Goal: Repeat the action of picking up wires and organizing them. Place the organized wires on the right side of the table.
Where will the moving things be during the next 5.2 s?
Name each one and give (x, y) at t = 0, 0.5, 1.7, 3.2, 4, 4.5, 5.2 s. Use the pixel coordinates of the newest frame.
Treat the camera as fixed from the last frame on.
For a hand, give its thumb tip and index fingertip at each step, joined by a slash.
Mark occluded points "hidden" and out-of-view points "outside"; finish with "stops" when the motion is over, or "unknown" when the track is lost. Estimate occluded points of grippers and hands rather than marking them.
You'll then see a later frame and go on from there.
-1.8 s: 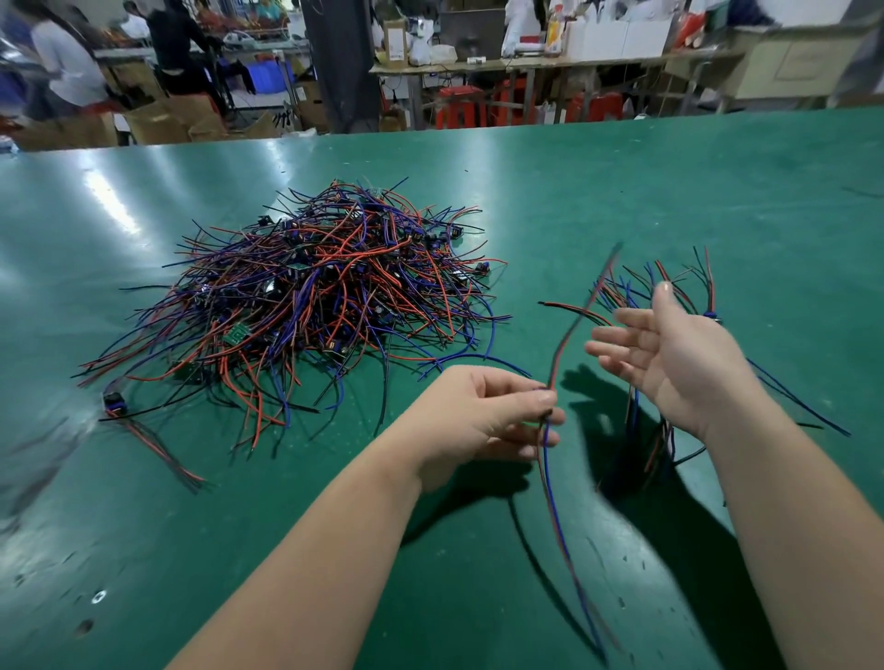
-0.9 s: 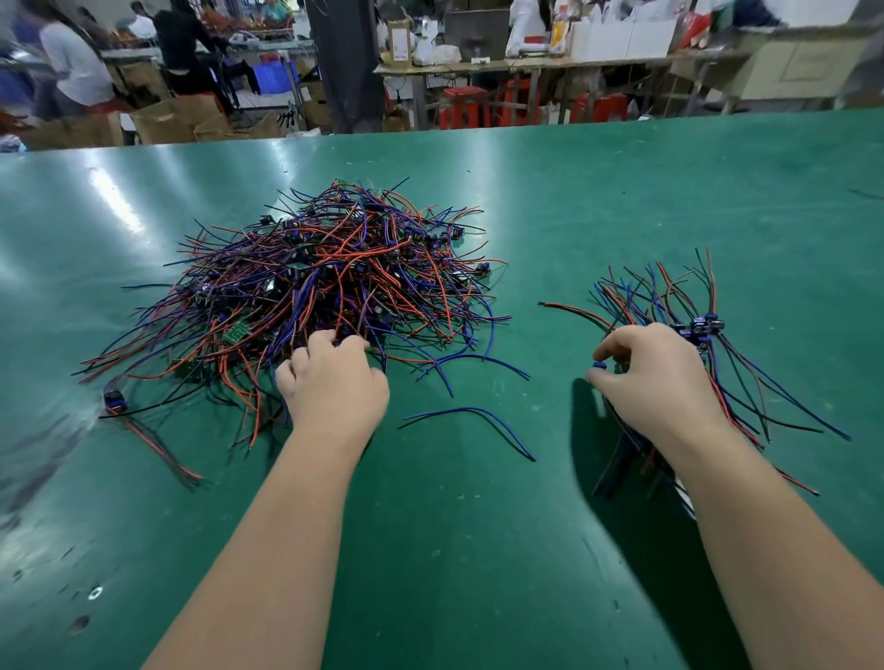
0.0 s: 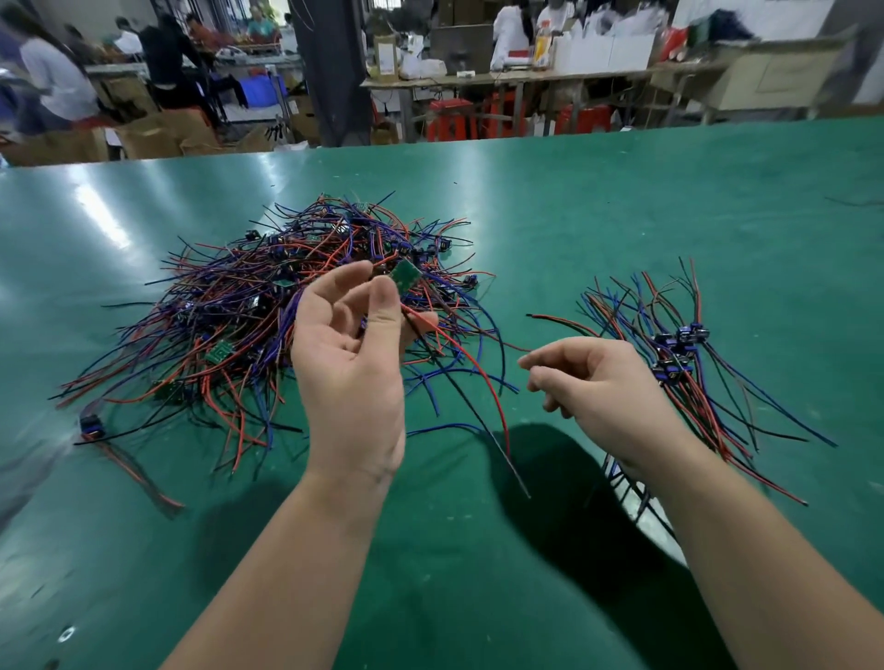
small circuit module with colored wires: (634, 379) (667, 380) stops
small circuit module with colored wires: (403, 276) (471, 330) (543, 406) (484, 326) (636, 321) (528, 393) (539, 431)
left hand: (390, 271)/(372, 269) (468, 338)/(470, 325) (542, 400)/(547, 402) (481, 338)/(490, 338) (428, 372)/(430, 344) (538, 388)/(536, 396) (557, 449)/(538, 450)
right hand: (532, 372)/(517, 366) (548, 364)/(539, 320) (531, 341)/(542, 354) (496, 371)/(486, 342) (622, 298)/(593, 286) (515, 360)/(520, 357) (628, 303)/(624, 314)

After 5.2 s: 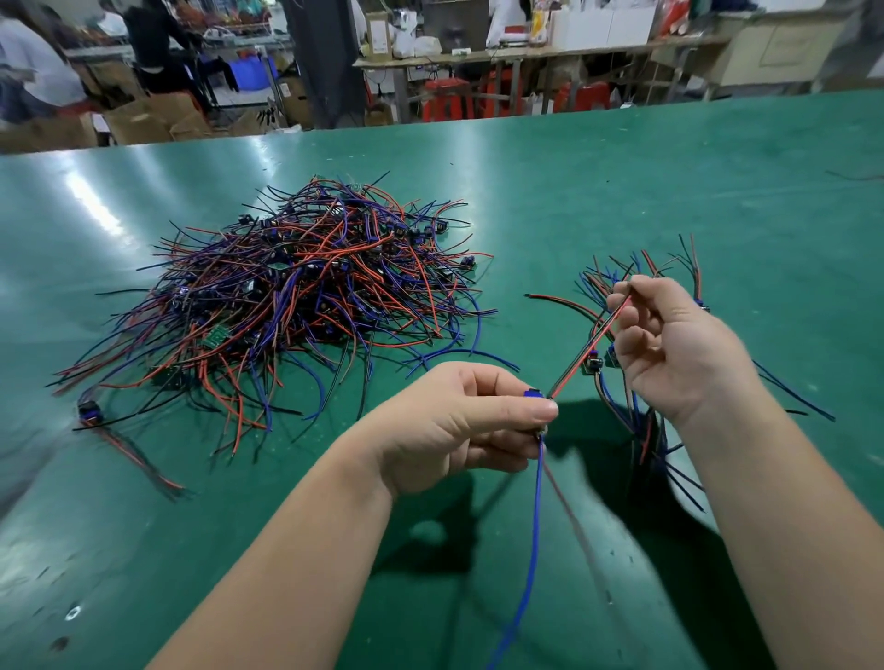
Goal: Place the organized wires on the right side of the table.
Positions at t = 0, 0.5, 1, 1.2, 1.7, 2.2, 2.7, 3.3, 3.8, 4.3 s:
small circuit module with colored wires: (536, 407) (492, 361) (552, 335) (583, 357) (596, 356) hidden hidden (639, 353) stops
small circuit module with colored wires: hidden hidden hidden hidden (396, 369) (472, 376) (538, 309) (489, 342) (481, 326) (497, 349)
left hand: (554, 422)/(535, 423) (512, 361)/(495, 362) (435, 341)/(445, 334) (398, 366)/(384, 338) (392, 341)/(394, 333) (491, 359)/(511, 343) (522, 432)/(547, 419) (492, 347)/(498, 345) (477, 327)/(488, 329) (493, 337)/(501, 356)
right hand: (625, 278)/(621, 289) (510, 348)/(516, 327) (537, 345)/(540, 325) (565, 356)/(561, 352) (569, 350)/(581, 327) (526, 323)/(514, 337) (559, 296)/(534, 276) (494, 353)/(479, 322) (512, 346)/(519, 337) (495, 385)/(521, 341)

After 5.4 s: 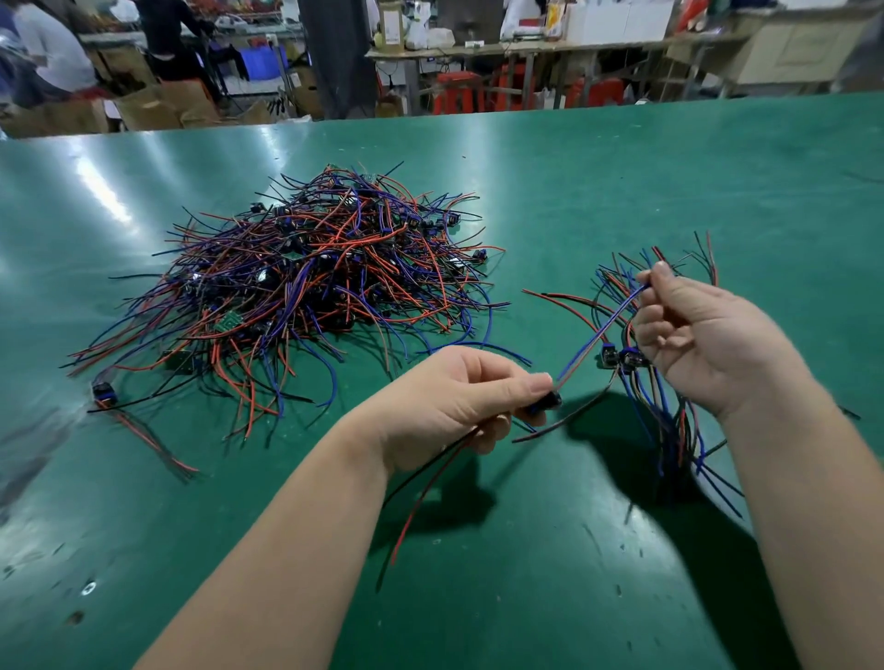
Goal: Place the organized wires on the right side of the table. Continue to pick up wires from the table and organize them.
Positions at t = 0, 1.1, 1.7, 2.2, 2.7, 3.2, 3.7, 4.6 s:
small circuit module with colored wires: (547, 399) (587, 318) (564, 408) (557, 416) (532, 366) (583, 357) (585, 348) (603, 360)
left hand: (554, 383)/(550, 410) (549, 361)/(573, 334) (584, 421)/(570, 414) (578, 427)/(564, 420) (517, 346)/(543, 372) (468, 342)/(494, 332) (403, 353)/(414, 322) (362, 264)/(409, 255)
right hand: (647, 267)/(639, 279) (622, 283)/(608, 287) (572, 361)/(571, 368) (708, 258)/(723, 248) (511, 377)/(516, 356) (577, 350)/(578, 354) (578, 352)/(592, 328) (574, 352)/(583, 370)

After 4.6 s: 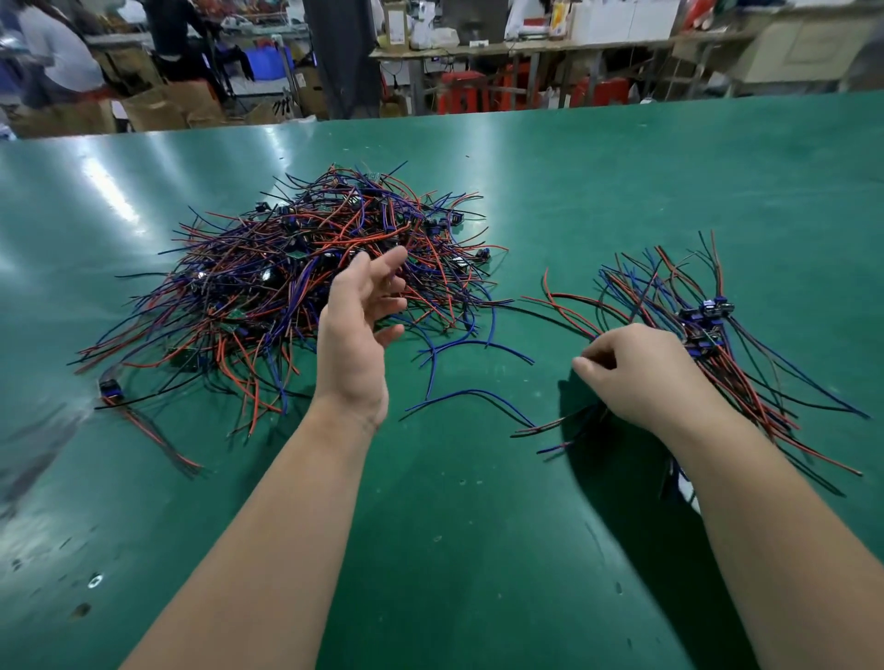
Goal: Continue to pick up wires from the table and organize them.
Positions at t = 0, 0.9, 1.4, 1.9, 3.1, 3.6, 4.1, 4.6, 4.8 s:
small circuit module with colored wires: (605, 359) (645, 356) (671, 355) stops
small circuit module with colored wires: hidden (397, 311) (399, 321) (464, 337) (572, 425) (547, 362) (560, 329) (535, 383) (577, 423)
left hand: (365, 262)/(412, 253) (410, 302)/(401, 295) (419, 315)/(400, 298) (485, 297)/(484, 291) (582, 427)/(565, 427) (543, 348)/(535, 343) (539, 372)/(561, 328) (557, 383)/(544, 378) (587, 424)/(578, 421)
right hand: (576, 351)/(586, 369) (582, 364)/(582, 328) (564, 363)/(561, 328) (557, 313)/(541, 327) (626, 284)/(641, 286) (569, 324)/(557, 343) (563, 307)/(546, 314) (541, 338)/(540, 353) (624, 289)/(616, 301)

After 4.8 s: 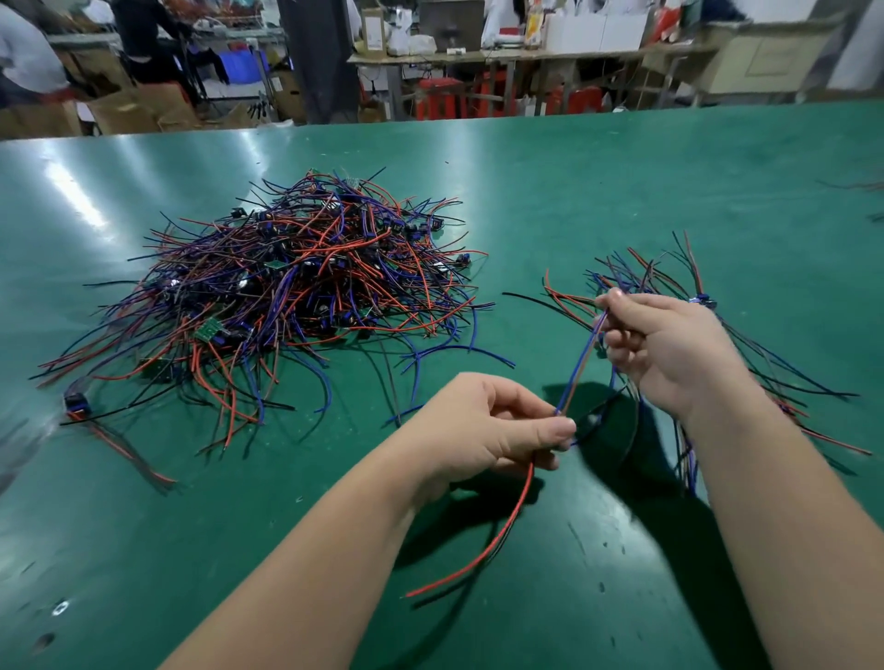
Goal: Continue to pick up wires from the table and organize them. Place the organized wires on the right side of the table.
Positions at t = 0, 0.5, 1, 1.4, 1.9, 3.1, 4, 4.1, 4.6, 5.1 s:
small circuit module with colored wires: (559, 426) (493, 365) (501, 356) (608, 342) hidden hidden (601, 346) stops
small circuit module with colored wires: hidden hidden hidden hidden (331, 255) (541, 349) (549, 407) (549, 410) (489, 296) (564, 316)
left hand: (570, 426)/(560, 424) (501, 343)/(494, 351) (498, 335)/(506, 353) (389, 357)/(388, 341) (352, 289)/(314, 214) (524, 360)/(524, 308) (558, 424)/(550, 428) (559, 427)/(549, 428) (495, 309)/(510, 300) (564, 365)/(577, 337)
right hand: (602, 293)/(595, 305) (519, 340)/(535, 301) (497, 368)/(493, 343) (584, 340)/(577, 322) (556, 334)/(544, 332) (543, 318)/(551, 324) (625, 263)/(655, 284) (644, 253)/(671, 285) (519, 348)/(520, 315) (569, 285)/(556, 290)

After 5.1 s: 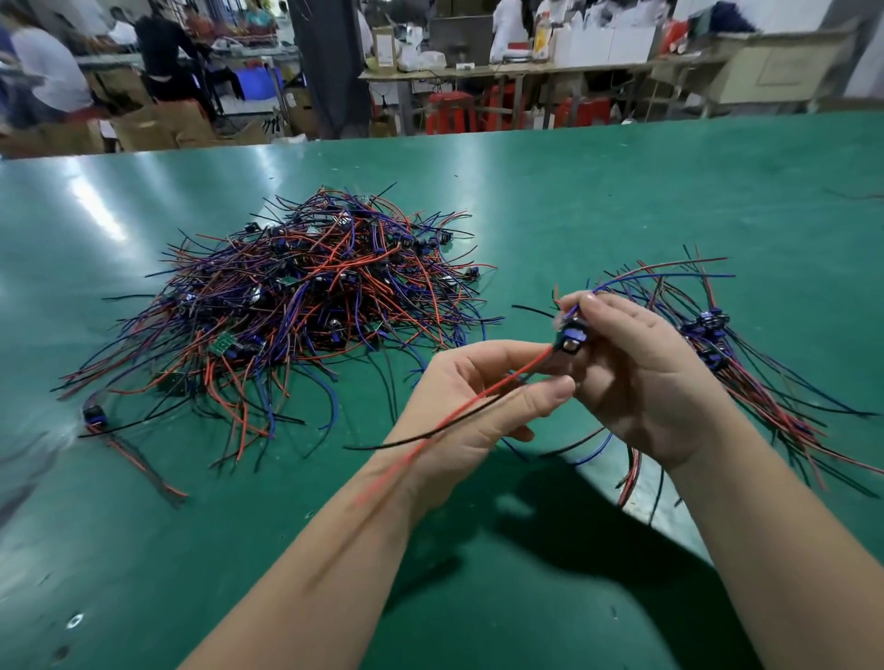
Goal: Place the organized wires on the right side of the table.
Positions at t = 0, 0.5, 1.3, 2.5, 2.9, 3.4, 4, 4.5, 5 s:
small circuit module with colored wires: (572, 336) (542, 410) (457, 333) (586, 385) (593, 381) hidden hidden hidden (584, 369)
small circuit module with colored wires: hidden hidden hidden hidden hidden (435, 319) (435, 287) (552, 357) (584, 448)
left hand: (572, 385)/(585, 358) (568, 410)/(555, 423) (460, 314)/(456, 331) (395, 358)/(393, 345) (404, 354)/(396, 337) (441, 329)/(429, 313) (424, 314)/(437, 299) (534, 365)/(558, 377) (588, 451)/(577, 464)
right hand: (576, 304)/(564, 310) (568, 316)/(574, 329) (575, 310)/(573, 315) (585, 384)/(573, 388) (550, 399)/(582, 368) (539, 351)/(523, 350) (553, 347)/(534, 339) (556, 325)/(537, 334) (639, 278)/(653, 289)

